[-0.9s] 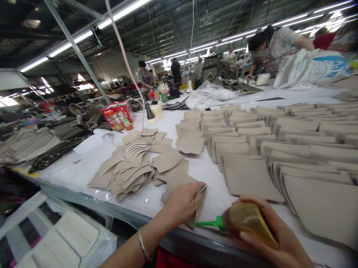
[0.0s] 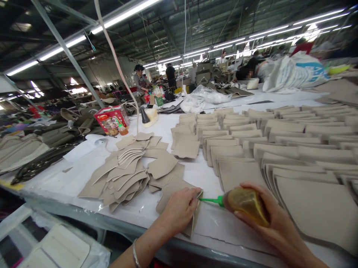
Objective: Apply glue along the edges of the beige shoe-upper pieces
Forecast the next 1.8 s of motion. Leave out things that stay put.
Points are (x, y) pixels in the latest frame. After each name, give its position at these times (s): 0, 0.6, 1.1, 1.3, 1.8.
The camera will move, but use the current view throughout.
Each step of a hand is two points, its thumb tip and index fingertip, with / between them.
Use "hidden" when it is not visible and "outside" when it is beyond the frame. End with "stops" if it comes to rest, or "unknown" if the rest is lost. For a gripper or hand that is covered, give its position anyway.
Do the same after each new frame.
amber glue bottle with green nozzle: (243, 204) (244, 196) (244, 203) (242, 200) (240, 224)
right hand: (238, 207)/(242, 188) (237, 202)/(243, 184) (238, 203)/(242, 186) (237, 207)/(241, 188) (237, 223)/(237, 200)

